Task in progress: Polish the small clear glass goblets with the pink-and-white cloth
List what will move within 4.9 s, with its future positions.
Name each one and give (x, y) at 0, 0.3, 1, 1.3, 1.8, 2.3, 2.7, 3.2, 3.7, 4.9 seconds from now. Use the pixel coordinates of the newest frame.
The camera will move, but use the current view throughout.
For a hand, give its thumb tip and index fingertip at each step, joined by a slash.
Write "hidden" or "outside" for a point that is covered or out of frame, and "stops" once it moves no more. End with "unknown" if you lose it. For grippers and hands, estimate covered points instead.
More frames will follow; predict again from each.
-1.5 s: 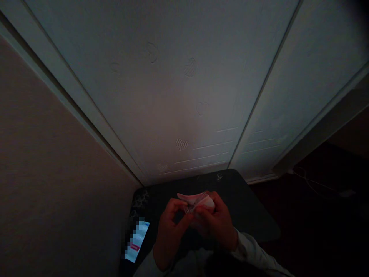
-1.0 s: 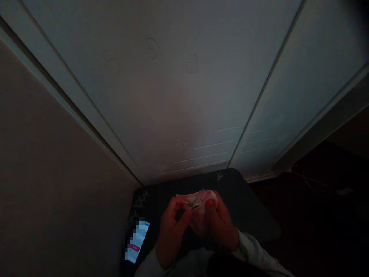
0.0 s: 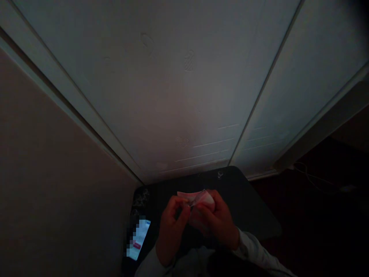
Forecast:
left hand: (188, 205)/(188, 208) (189, 211)/(188, 205) (190, 211)/(189, 204) (185, 203)/(189, 216) (179, 199)/(185, 222) (181, 206)/(186, 200) (188, 215)/(186, 198) (185, 212)/(185, 200) (183, 209)/(186, 201) (185, 211)/(184, 199)
right hand: (198, 204)/(200, 203) (198, 201)/(199, 203) (196, 201)/(199, 204) (196, 205)/(197, 207) (191, 212)/(195, 213) (196, 210)/(195, 207) (198, 207)/(200, 203) (197, 207)/(198, 206) (196, 209)/(197, 207) (195, 205)/(196, 202)

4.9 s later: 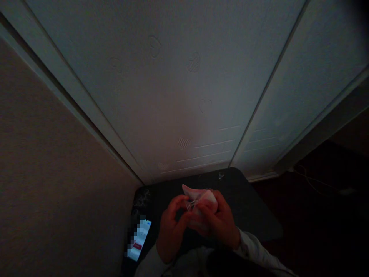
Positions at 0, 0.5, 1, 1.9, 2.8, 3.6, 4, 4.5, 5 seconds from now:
pink-and-white cloth: (202, 206) (203, 207) (204, 204) (202, 207) (210, 203) (205, 207) (206, 209) (207, 202) (208, 204)
left hand: (189, 211)/(188, 199) (185, 203)/(190, 217) (186, 202)/(190, 196) (190, 204)/(193, 214) (197, 211)/(195, 198) (191, 204)/(195, 212) (190, 201)/(197, 217) (195, 206)/(195, 197) (198, 214)/(198, 205)
right hand: (199, 204)/(200, 201) (200, 210)/(201, 213) (202, 207)/(203, 207) (202, 211)/(199, 215) (208, 206)/(208, 207) (204, 209)/(204, 211) (205, 211)/(203, 212) (208, 207)/(207, 200) (207, 206)/(208, 205)

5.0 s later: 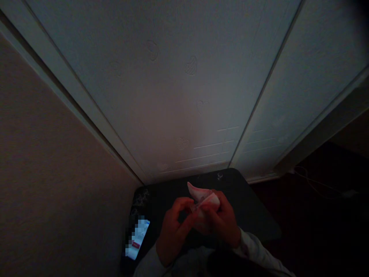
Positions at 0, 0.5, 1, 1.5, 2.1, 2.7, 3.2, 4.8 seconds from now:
left hand: (194, 213)/(194, 204) (197, 220)/(192, 202) (191, 214)/(188, 200) (189, 212)/(191, 199) (191, 215)/(193, 203) (188, 215)/(189, 207) (185, 209)/(188, 200) unknown
right hand: (203, 205)/(204, 204) (201, 203)/(203, 206) (200, 203)/(205, 205) (201, 203)/(202, 201) (200, 204)/(205, 203) (196, 210)/(198, 213) (196, 214)/(194, 217) (202, 208)/(202, 207)

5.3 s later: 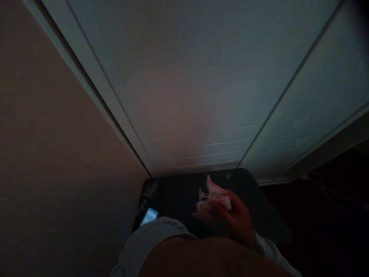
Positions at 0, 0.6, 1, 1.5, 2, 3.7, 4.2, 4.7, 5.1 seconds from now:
pink-and-white cloth: (213, 202) (219, 200) (217, 201) (217, 202) (222, 194) (218, 204) stops
small clear glass goblet: (208, 196) (212, 196) (212, 202) (210, 206) (213, 199) (214, 199) stops
right hand: (213, 203)/(212, 204) (217, 203)/(219, 204) (215, 206)/(220, 206) (213, 211)/(211, 218) (217, 205)/(220, 203) (216, 203)/(216, 200) (217, 205)/(214, 197) (216, 204)/(214, 195) (215, 205)/(212, 200)

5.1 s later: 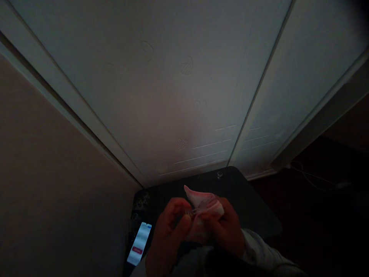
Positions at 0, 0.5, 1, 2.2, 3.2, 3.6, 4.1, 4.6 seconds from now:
pink-and-white cloth: (204, 211) (206, 209) (207, 212) (206, 212) (203, 216) (203, 213) (199, 207) (197, 215)
left hand: (189, 214)/(190, 210) (190, 221)/(190, 202) (194, 224)/(194, 209) (195, 224)/(192, 208) (184, 211)/(189, 230) (185, 207)/(189, 232) (184, 209)/(187, 215) (184, 217)/(186, 206)
right hand: (200, 214)/(197, 209) (204, 211)/(205, 209) (204, 214)/(203, 207) (203, 213)/(203, 209) (199, 221)/(200, 226) (197, 222)/(196, 223) (194, 220)/(202, 192) (195, 221)/(194, 205)

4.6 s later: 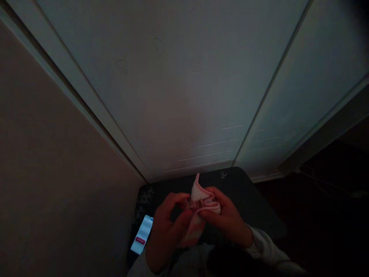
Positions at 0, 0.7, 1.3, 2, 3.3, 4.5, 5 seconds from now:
pink-and-white cloth: (201, 209) (201, 215) (203, 210) (200, 207) (204, 193) (206, 198) hidden
small clear glass goblet: (197, 205) (196, 204) (195, 206) (192, 208) (192, 198) (187, 190) (197, 191)
left hand: (189, 209)/(190, 200) (187, 214)/(196, 200) (189, 207)/(192, 202) (188, 202)/(192, 203) (188, 206)/(186, 199) (188, 200)/(188, 188) (198, 206)/(200, 193)
right hand: (199, 213)/(198, 199) (198, 208)/(197, 202) (196, 212)/(198, 207) (195, 212)/(194, 214) (201, 200)/(207, 199) (213, 186)/(204, 186) unknown

